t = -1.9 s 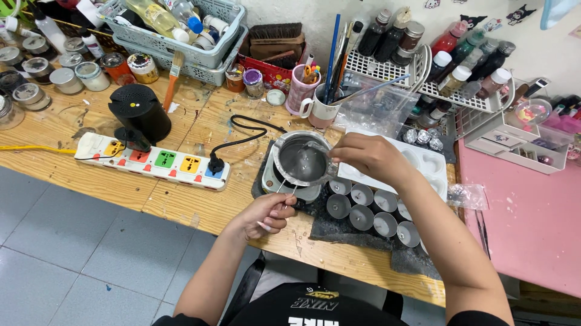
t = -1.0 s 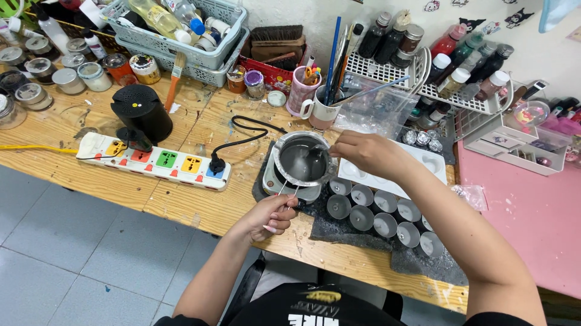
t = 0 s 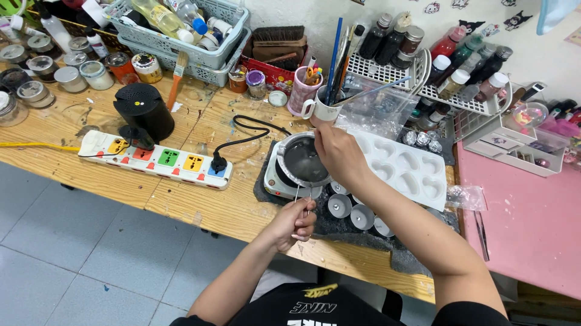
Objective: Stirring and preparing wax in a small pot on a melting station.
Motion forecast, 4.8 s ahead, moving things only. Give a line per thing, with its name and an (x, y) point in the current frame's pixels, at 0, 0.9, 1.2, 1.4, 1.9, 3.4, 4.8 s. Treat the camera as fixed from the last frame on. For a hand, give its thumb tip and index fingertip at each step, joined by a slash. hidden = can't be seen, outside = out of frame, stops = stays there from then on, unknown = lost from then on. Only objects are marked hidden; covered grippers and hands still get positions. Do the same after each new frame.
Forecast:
metal spoon: (313, 149) (312, 158) (320, 151) (323, 159) (328, 172) (317, 165) (321, 153)
left hand: (308, 198)/(307, 209) (297, 196)/(296, 206) (301, 196)/(300, 205) (303, 197)/(304, 206) (314, 200)/(317, 211) (317, 200)/(318, 210) (274, 166)/(277, 172)
right hand: (315, 134)/(317, 124) (321, 156)/(315, 151) (346, 159)/(330, 154) (343, 169)/(337, 162) (342, 176)/(339, 170) (330, 157)/(332, 157) (320, 141)/(322, 139)

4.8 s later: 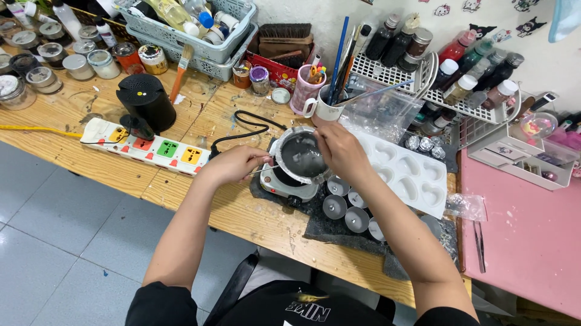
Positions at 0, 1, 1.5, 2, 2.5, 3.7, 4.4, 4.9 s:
metal spoon: (316, 149) (315, 149) (319, 164) (323, 155) (329, 159) (327, 152) (323, 165) (321, 174)
left hand: (269, 160)/(273, 166) (269, 160)/(275, 163) (269, 159)/(274, 162) (267, 160)/(272, 162) (276, 176)/(275, 177) (296, 208)/(289, 207) stops
right hand: (315, 137)/(318, 135) (338, 153)/(319, 149) (341, 159)/(322, 153) (343, 163)/(335, 155) (351, 154)/(341, 156) (348, 163)/(343, 160) (355, 164)/(345, 165) (343, 176)/(338, 175)

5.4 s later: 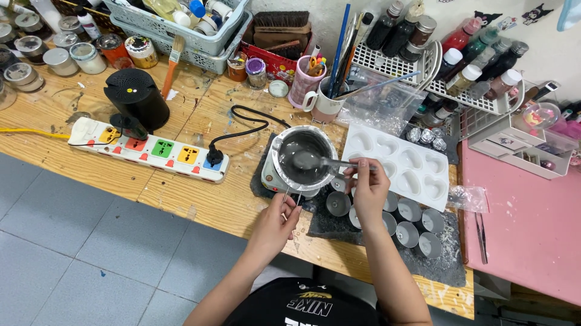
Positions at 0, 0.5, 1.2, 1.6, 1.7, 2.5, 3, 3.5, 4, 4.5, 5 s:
metal spoon: (328, 162) (324, 170) (335, 158) (331, 173) (320, 173) (326, 159) (331, 163) (335, 164) (321, 172) (328, 161) (326, 167)
right hand: (362, 162)/(352, 162) (347, 170)/(341, 170) (358, 172)/(354, 169) (349, 168)/(340, 170) (352, 165)/(341, 168) (348, 162)/(342, 160) (363, 165)/(353, 164) (362, 171)/(353, 169) (340, 171)/(335, 172) (360, 160)/(348, 161) (351, 168)/(345, 169)

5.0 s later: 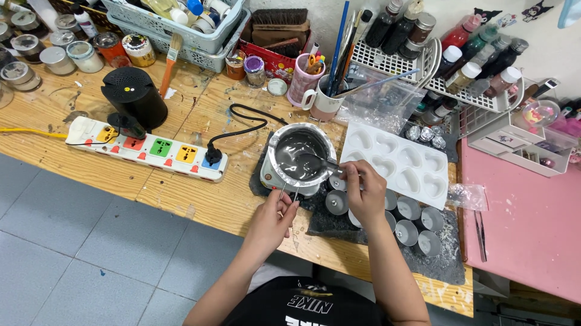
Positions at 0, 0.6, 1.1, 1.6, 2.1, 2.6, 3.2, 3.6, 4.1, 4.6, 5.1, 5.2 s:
metal spoon: (325, 164) (329, 152) (316, 169) (328, 166) (327, 150) (327, 162) (321, 166) (317, 166) (319, 164) (313, 154) (308, 155) (308, 153)
right hand: (349, 166)/(343, 166) (361, 157)/(351, 155) (342, 169)/(336, 170) (346, 160)/(337, 163) (342, 162)/(340, 160) (352, 155)/(342, 158) (343, 173)/(337, 173) (334, 177)/(332, 177) (332, 173)/(332, 173) (328, 169)/(328, 167) (318, 167)/(318, 164) (316, 164)/(318, 162)

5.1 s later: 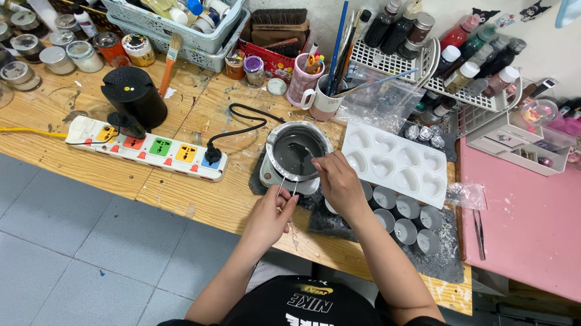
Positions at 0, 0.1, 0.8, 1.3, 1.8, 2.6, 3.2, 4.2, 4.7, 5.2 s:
metal spoon: (306, 152) (306, 150) (323, 148) (326, 142) (326, 138) (327, 134) (316, 151) (324, 156) (333, 149) (328, 154)
left hand: (297, 198)/(289, 201) (298, 198)/(289, 201) (297, 197)/(289, 202) (299, 197)/(289, 203) (298, 197)/(288, 203) (297, 196)/(288, 203) (299, 197)/(288, 203) (300, 198)/(293, 200) (294, 200)/(300, 199) (287, 191)/(305, 206)
right hand: (316, 164)/(316, 161) (314, 161)/(316, 159) (348, 133)/(340, 141) (341, 130)/(338, 136) (344, 113)/(343, 123) (335, 124)/(339, 126) (329, 154)/(327, 152) (344, 151)/(337, 151) (363, 153)/(353, 153) (347, 150)/(340, 152)

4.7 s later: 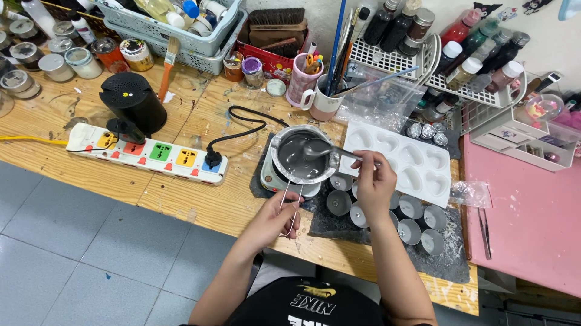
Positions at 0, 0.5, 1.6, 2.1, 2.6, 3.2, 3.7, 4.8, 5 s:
metal spoon: (334, 150) (329, 155) (319, 157) (310, 166) (316, 156) (310, 149) (330, 155) (328, 158) (330, 154)
left hand: (296, 203)/(301, 202) (288, 194)/(306, 208) (298, 196)/(308, 211) (299, 198)/(308, 211) (300, 198)/(308, 212) (300, 199)/(307, 211) (291, 191)/(305, 211) stops
right hand: (364, 154)/(354, 154) (348, 152)/(341, 153) (334, 175)/(332, 171) (322, 176)/(321, 172) (330, 172)/(329, 169) (323, 160)/(323, 156) (351, 152)/(345, 155) (337, 153)/(333, 155) (349, 148)/(342, 151)

